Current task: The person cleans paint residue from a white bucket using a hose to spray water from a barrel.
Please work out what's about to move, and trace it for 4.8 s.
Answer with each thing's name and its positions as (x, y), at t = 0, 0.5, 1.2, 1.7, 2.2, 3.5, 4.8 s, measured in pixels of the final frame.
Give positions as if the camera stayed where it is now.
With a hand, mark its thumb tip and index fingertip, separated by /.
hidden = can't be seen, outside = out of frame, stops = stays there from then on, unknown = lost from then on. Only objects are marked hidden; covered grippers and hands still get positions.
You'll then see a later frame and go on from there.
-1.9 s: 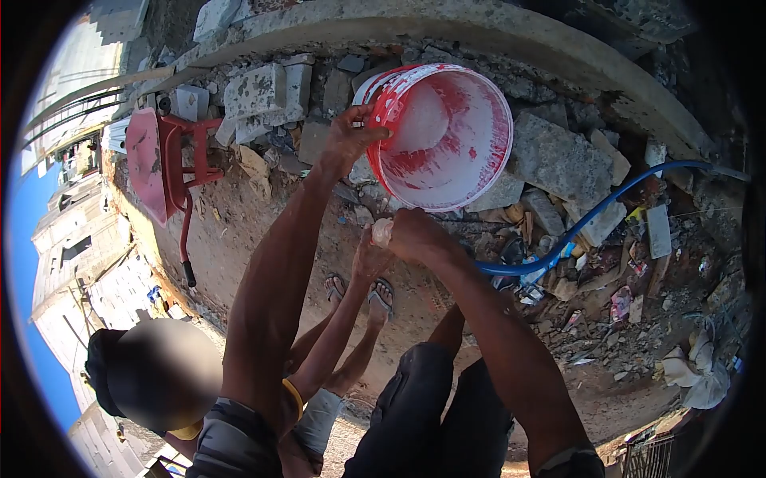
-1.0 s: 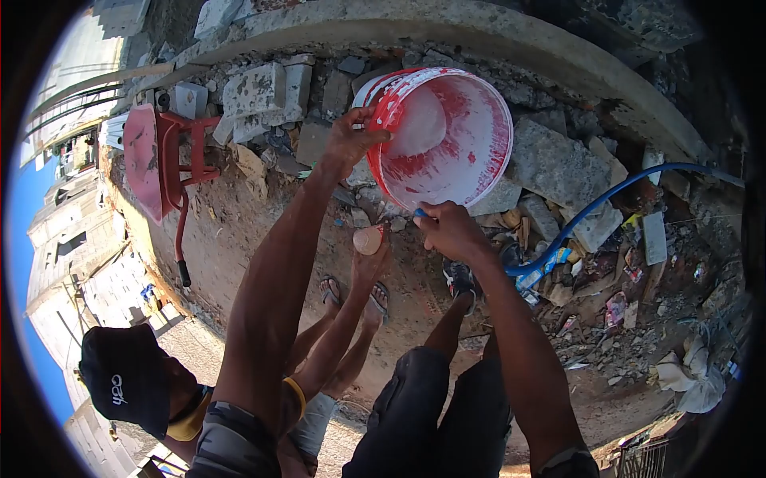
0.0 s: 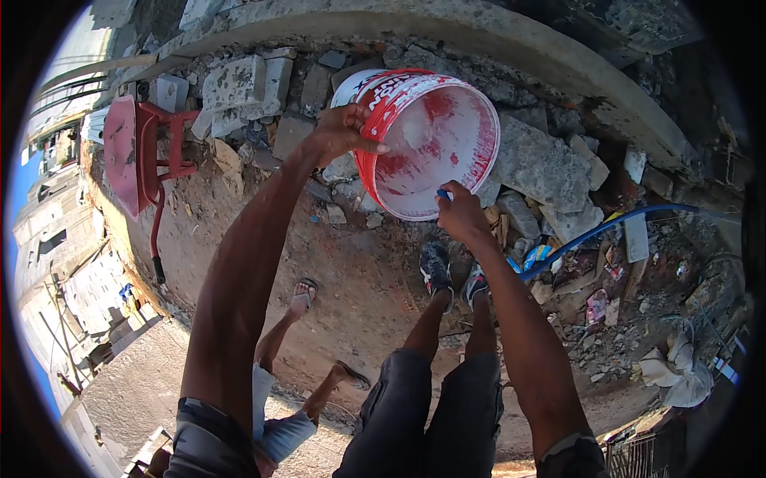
red and white paint bucket: (416, 142) (417, 145) (346, 130) (321, 112) (304, 113) (363, 132) (321, 150)
blue water hose: (570, 245) (562, 235) (545, 238) (548, 228) (551, 232) (573, 250) (546, 239)
left hand: (382, 148)/(380, 119) (414, 172)/(395, 144) (379, 171)/(346, 147) (372, 149)/(343, 128) (330, 130)/(304, 113) (345, 149)/(329, 136) (359, 204)/(332, 173)
right hand: (438, 197)/(442, 191) (425, 206)/(426, 195) (391, 193)/(387, 182) (397, 198)/(394, 189) (410, 205)/(398, 182) (419, 213)/(418, 188) (403, 211)/(399, 202)

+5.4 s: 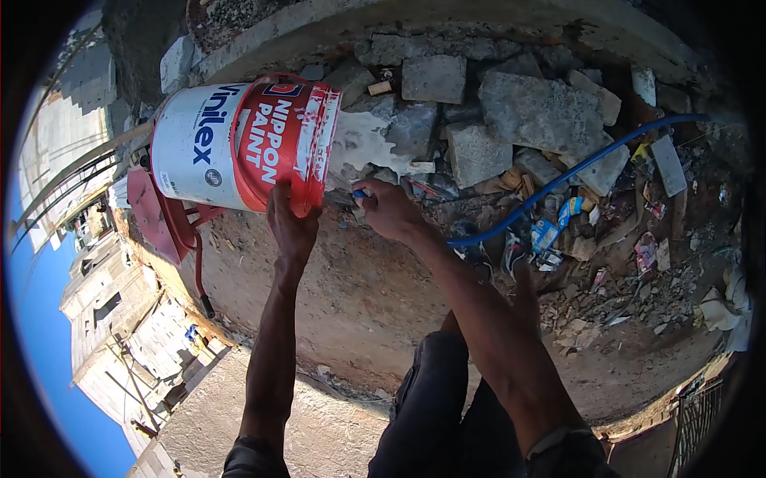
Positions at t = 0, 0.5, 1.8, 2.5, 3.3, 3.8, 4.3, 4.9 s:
red and white paint bucket: (247, 146) (251, 142) (331, 174) (327, 185) (322, 173) (339, 180) (336, 179) (336, 186)
blue water hose: (539, 197) (543, 198) (494, 182) (503, 192) (491, 194) (479, 191) (488, 194) (491, 192)
left hand: (318, 206)/(295, 185) (315, 199)/(293, 180) (336, 208)/(317, 204) (343, 216)/(321, 209) (331, 180)/(331, 173) (339, 214)/(318, 214) (339, 215)/(316, 205) (359, 213)/(337, 206)
right hand: (361, 199)/(358, 190) (368, 200)/(364, 191) (372, 176)/(366, 170) (377, 191)/(373, 185) (379, 188)/(375, 181) (378, 200)/(371, 196) (384, 202)/(377, 195) (384, 190)/(377, 180)

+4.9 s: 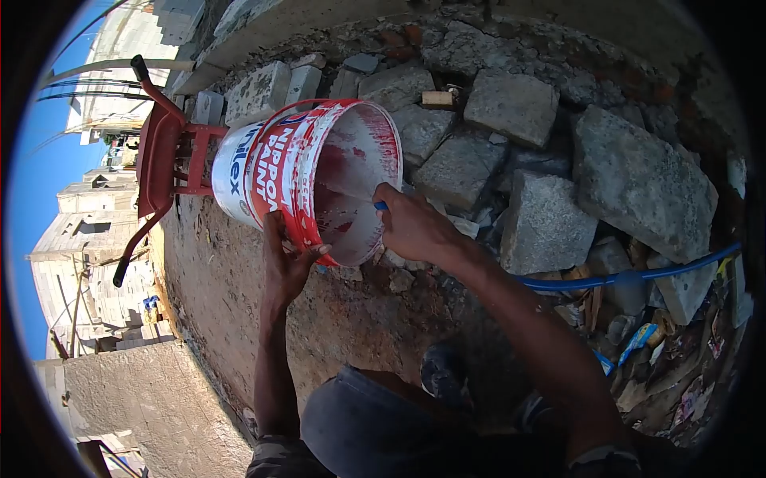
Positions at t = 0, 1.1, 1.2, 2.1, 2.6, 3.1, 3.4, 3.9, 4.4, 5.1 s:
red and white paint bucket: (309, 179) (312, 184) (312, 184) (310, 182) (315, 192) (315, 178) (317, 180) (335, 178) (316, 176) (317, 189)
blue water hose: (574, 283) (575, 285) (574, 286) (579, 275) (569, 275) (564, 279) (568, 284) (581, 284) (568, 282) (555, 293)
left hand: (329, 243)/(296, 215) (318, 252)/(287, 224) (313, 253)/(284, 224) (329, 252)/(290, 224) (261, 247)/(248, 210) (228, 201)/(231, 165) (235, 205)/(235, 168) (287, 206)/(270, 167) (234, 196)/(232, 166) (252, 218)/(241, 179)
right hand: (387, 221)/(383, 201) (377, 248)/(374, 239) (380, 238)/(378, 230) (379, 217)/(371, 205) (380, 217)/(374, 205) (363, 232)/(354, 219) (363, 242)/(351, 231) (379, 205)/(374, 194) (376, 214)/(369, 198) (362, 274)/(350, 263)

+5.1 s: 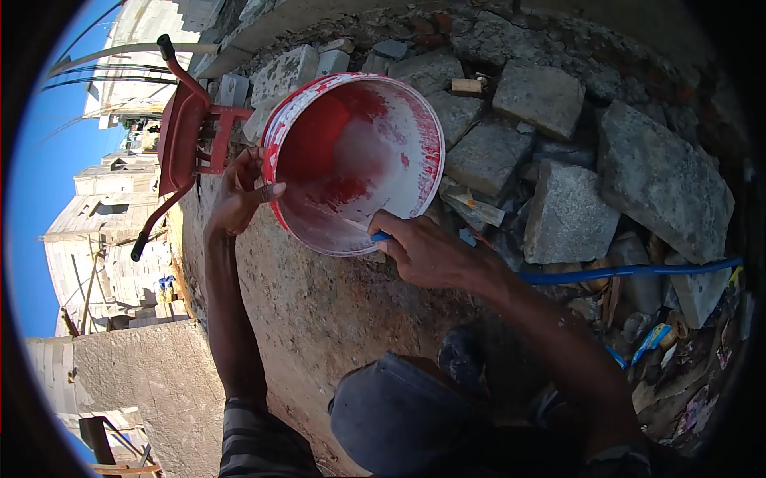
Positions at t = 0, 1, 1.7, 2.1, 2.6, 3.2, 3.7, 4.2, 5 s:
red and white paint bucket: (351, 163) (352, 191) (352, 185) (352, 190) (345, 193) (344, 196) (340, 198) (360, 189) (347, 192)
blue water hose: (580, 276) (586, 275) (555, 266) (553, 270) (543, 272) (539, 284) (530, 296) (534, 299) (533, 292)
left hand: (283, 188)/(273, 150) (417, 175)/(404, 169) (414, 199)/(397, 183) (394, 199)/(378, 182) (407, 216)/(390, 201) (388, 228)/(376, 214) (382, 216)/(375, 209) (386, 217)/(379, 208) (379, 221)/(369, 204)
right hand: (393, 248)/(381, 237) (437, 205)/(428, 189) (406, 217)/(402, 203) (403, 213)/(402, 202) (400, 229)/(397, 215) (391, 249)/(387, 240) (380, 254)/(377, 246) (393, 254)/(390, 243) (381, 262)/(377, 252)

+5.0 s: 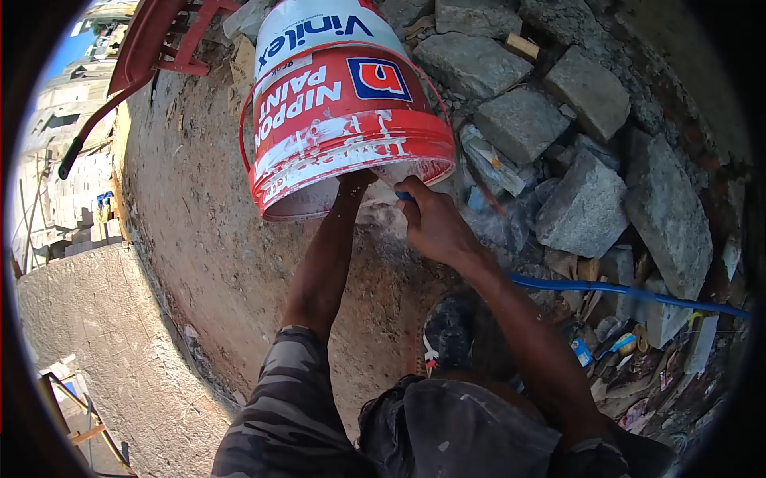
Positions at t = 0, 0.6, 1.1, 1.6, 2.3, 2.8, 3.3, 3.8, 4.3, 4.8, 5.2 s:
red and white paint bucket: (347, 110) (363, 101) (375, 101) (349, 111) (373, 105) (356, 115) (362, 112) (353, 113) (350, 108) (351, 103) (362, 97)
blue water hose: (580, 286) (585, 293) (592, 290) (591, 292) (601, 298) (589, 294) (583, 294) (588, 295) (586, 298) (602, 308) (608, 311)
left hand: (378, 153)/(370, 130) (388, 145)/(383, 124) (394, 144)/(387, 124) (385, 150)/(382, 133) (386, 125)/(401, 115) (370, 120)/(392, 107) (370, 131)/(384, 121) (406, 148)/(390, 121) (398, 177)/(377, 154) (428, 158)/(415, 128) (437, 183)/(426, 152)
right hand: (403, 209)/(398, 194) (419, 204)/(413, 187) (423, 185)/(418, 171) (433, 191)/(432, 175) (443, 196)/(440, 181) (439, 194)/(434, 174) (428, 207)/(421, 186) (433, 204)/(426, 183) (425, 214)/(420, 194) (438, 209)/(434, 189) (437, 209)/(428, 188)

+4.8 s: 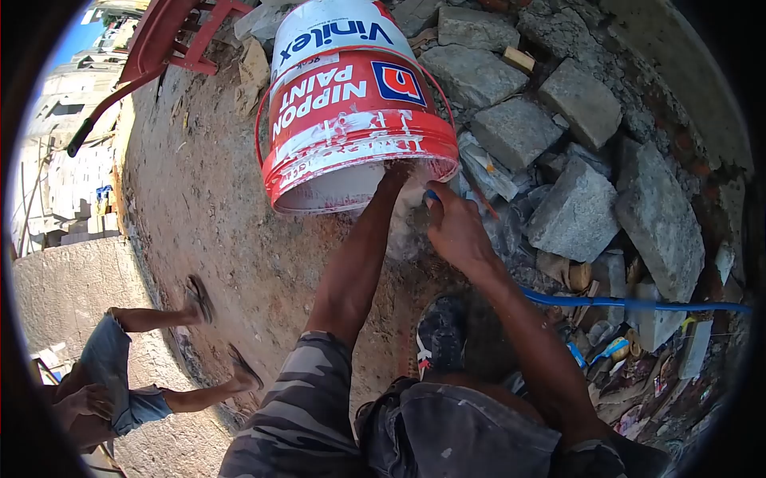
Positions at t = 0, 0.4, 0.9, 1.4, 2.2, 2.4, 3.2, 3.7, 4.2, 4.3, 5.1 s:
red and white paint bucket: (356, 108) (366, 101) (354, 105) (361, 100) (395, 104) (447, 98) (489, 87) (410, 21) (372, 13) (383, 22) (414, 26)
blue water hose: (592, 301) (598, 303) (574, 298) (596, 308) (627, 296) (611, 289) (594, 289) (600, 293) (594, 262) (593, 259) (590, 265)
left hand: (426, 163)/(415, 134) (434, 186)/(424, 156) (390, 214)/(377, 182) (407, 162)/(401, 149) (339, 189)/(310, 143) (398, 141)/(380, 83) (502, 192)/(484, 105) (477, 163)/(456, 69) (401, 127)/(394, 58) (406, 126)/(396, 56) (422, 133)/(422, 61)
right hand: (434, 205)/(431, 187) (433, 205)/(425, 186) (388, 228)/(380, 209) (426, 205)/(422, 187) (486, 137)/(484, 122) (479, 151)/(471, 141) (462, 179)/(457, 163) (464, 177)/(454, 158) (441, 161)/(435, 147) (440, 155)/(434, 138) (434, 167)/(427, 150)

